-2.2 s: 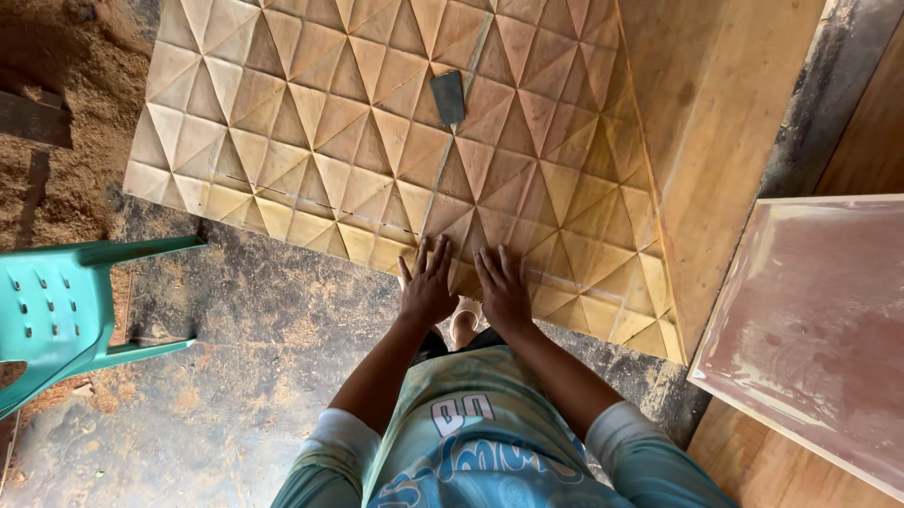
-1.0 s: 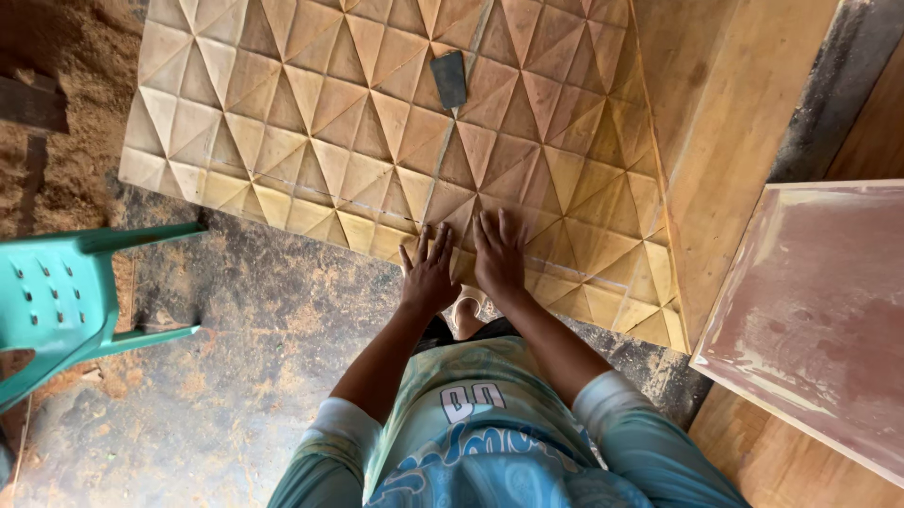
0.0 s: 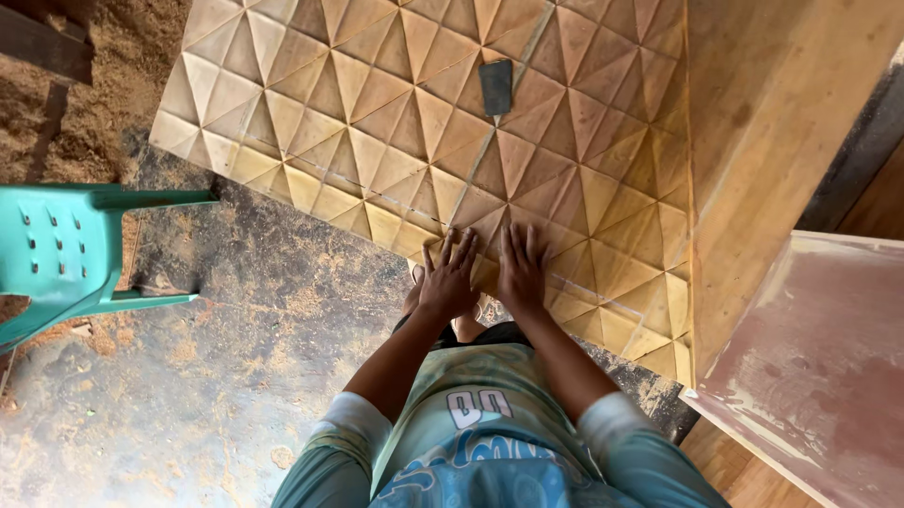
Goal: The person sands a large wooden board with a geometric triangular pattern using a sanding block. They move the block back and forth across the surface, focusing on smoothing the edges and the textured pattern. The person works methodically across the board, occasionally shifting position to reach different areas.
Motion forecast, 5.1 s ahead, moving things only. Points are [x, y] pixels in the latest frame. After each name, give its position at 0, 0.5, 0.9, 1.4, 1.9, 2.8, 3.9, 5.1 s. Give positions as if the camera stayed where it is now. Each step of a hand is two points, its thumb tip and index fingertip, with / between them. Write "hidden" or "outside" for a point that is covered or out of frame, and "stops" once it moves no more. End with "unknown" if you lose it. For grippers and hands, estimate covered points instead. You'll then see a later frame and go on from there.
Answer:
small folded piece of brown sandpaper: hidden hidden hidden [512, 265] [484, 255] [493, 265] hidden hidden
left hand: [475, 292]/[474, 236] [491, 285]/[492, 240] [479, 297]/[486, 248] [469, 301]/[473, 251] [477, 312]/[462, 264] [489, 313]/[467, 269] [478, 320]/[465, 274] [452, 305]/[460, 252]
right hand: [503, 258]/[508, 227] [509, 254]/[512, 223] [521, 278]/[518, 252] [518, 286]/[503, 262] [514, 274]/[489, 257] [508, 273]/[484, 256] [506, 265]/[499, 234] [481, 259]/[484, 226]

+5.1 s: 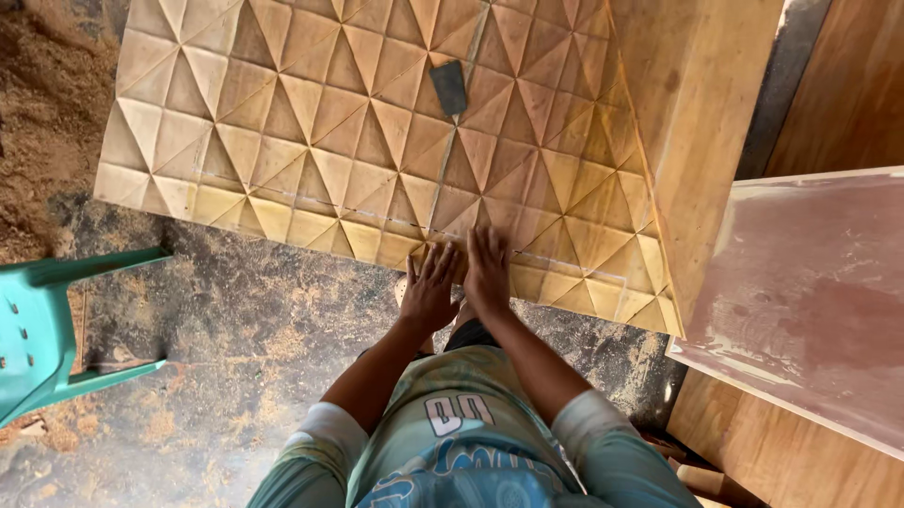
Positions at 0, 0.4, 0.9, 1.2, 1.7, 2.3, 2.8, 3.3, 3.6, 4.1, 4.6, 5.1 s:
left hand: [457, 303]/[457, 250] [464, 306]/[463, 253] [462, 308]/[464, 257] [465, 308]/[467, 256] [463, 309]/[465, 260] [470, 305]/[468, 259] [463, 307]/[465, 260] [467, 306]/[469, 257] [464, 306]/[467, 261] [464, 308]/[467, 260] [470, 306]/[472, 258] [481, 302]/[464, 256]
right hand: [476, 254]/[474, 221] [471, 249]/[477, 219] [471, 250]/[481, 219] [477, 250]/[483, 219] [470, 255]/[479, 222] [464, 247]/[493, 220] [458, 244]/[499, 221] [456, 260]/[492, 228] [461, 266]/[494, 229] [488, 275]/[503, 240] [512, 263]/[527, 256] [507, 255]/[518, 238]

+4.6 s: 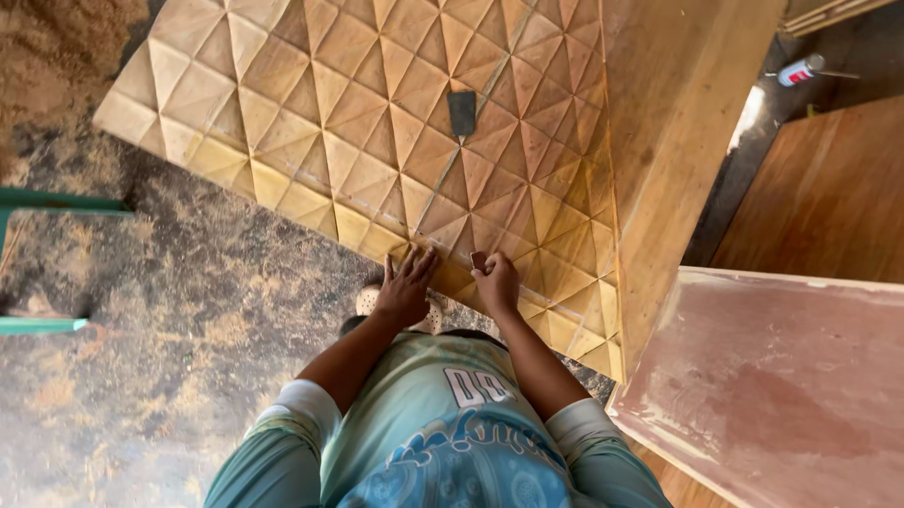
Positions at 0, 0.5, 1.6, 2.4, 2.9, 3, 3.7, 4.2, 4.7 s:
small folded piece of brown sandpaper: [479, 261] [477, 253] [484, 249] [485, 230] [487, 245] [487, 250] [487, 247] [491, 242] [487, 261]
left hand: [424, 304]/[437, 257] [435, 302]/[430, 253] [463, 280]/[448, 224] stops
right hand: [471, 273]/[486, 269] [469, 262]/[483, 250] [476, 242]/[482, 249] [478, 240]/[484, 250] [480, 237]/[486, 245] [480, 237]/[484, 243] [480, 230]/[486, 238] [484, 237]/[491, 248] [481, 259]/[488, 271]

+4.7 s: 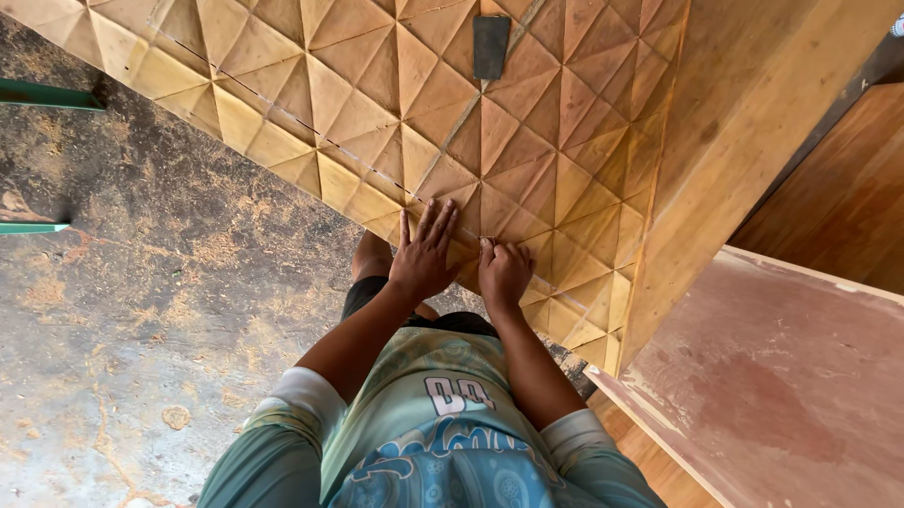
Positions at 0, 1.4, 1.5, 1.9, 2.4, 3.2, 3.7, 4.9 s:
small folded piece of brown sandpaper: [490, 243] [484, 246] [484, 246] [486, 240] [498, 223] [504, 214] hidden [494, 224]
left hand: [462, 267]/[453, 209] [466, 265]/[471, 211] [460, 267]/[470, 211] [437, 274]/[464, 225] [443, 258]/[478, 210] [445, 256]/[480, 209] [452, 251]/[484, 206] [455, 251]/[484, 207]
right hand: [484, 241]/[490, 254] [481, 229]/[485, 244] [481, 231]/[484, 246] [489, 222]/[488, 233] [496, 222]/[491, 234] [500, 219]/[498, 227] [504, 217]/[501, 225] [496, 212]/[493, 223]

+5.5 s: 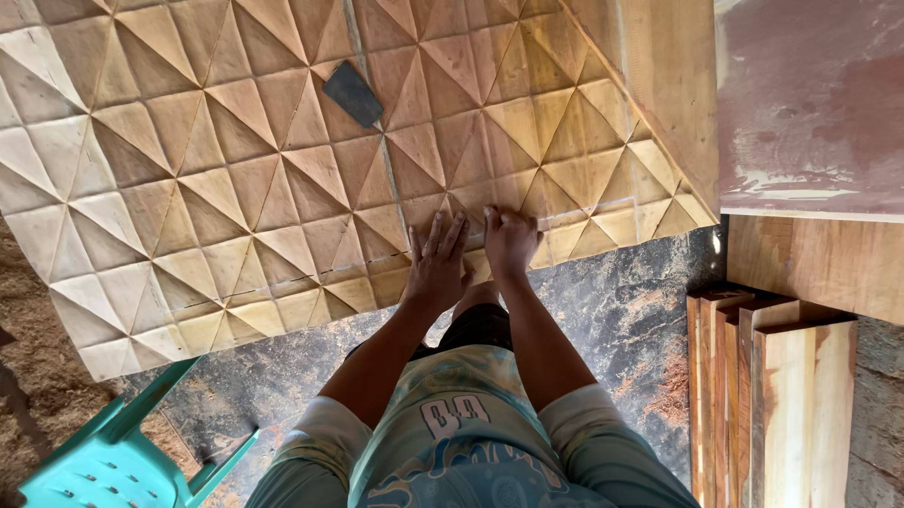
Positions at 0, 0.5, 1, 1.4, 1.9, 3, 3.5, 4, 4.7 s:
small folded piece of brown sandpaper: [494, 210] [496, 182] [496, 206] [495, 204] [488, 189] [502, 271] [491, 262] [470, 264] [460, 244]
left hand: [475, 270]/[465, 217] [474, 270]/[466, 219] [473, 273]/[466, 219] [460, 262]/[450, 213] [406, 245]/[377, 202] [399, 297]/[363, 265] [420, 343]/[377, 324] [449, 318]/[417, 286] [460, 313]/[436, 272]
right hand: [490, 192]/[498, 198] [491, 197]/[499, 203] [490, 194]/[494, 207] [489, 199]/[492, 204] [485, 195]/[488, 203] [512, 274]/[510, 264] [493, 281]/[485, 262] [488, 287]/[471, 264] [475, 272]/[462, 245]

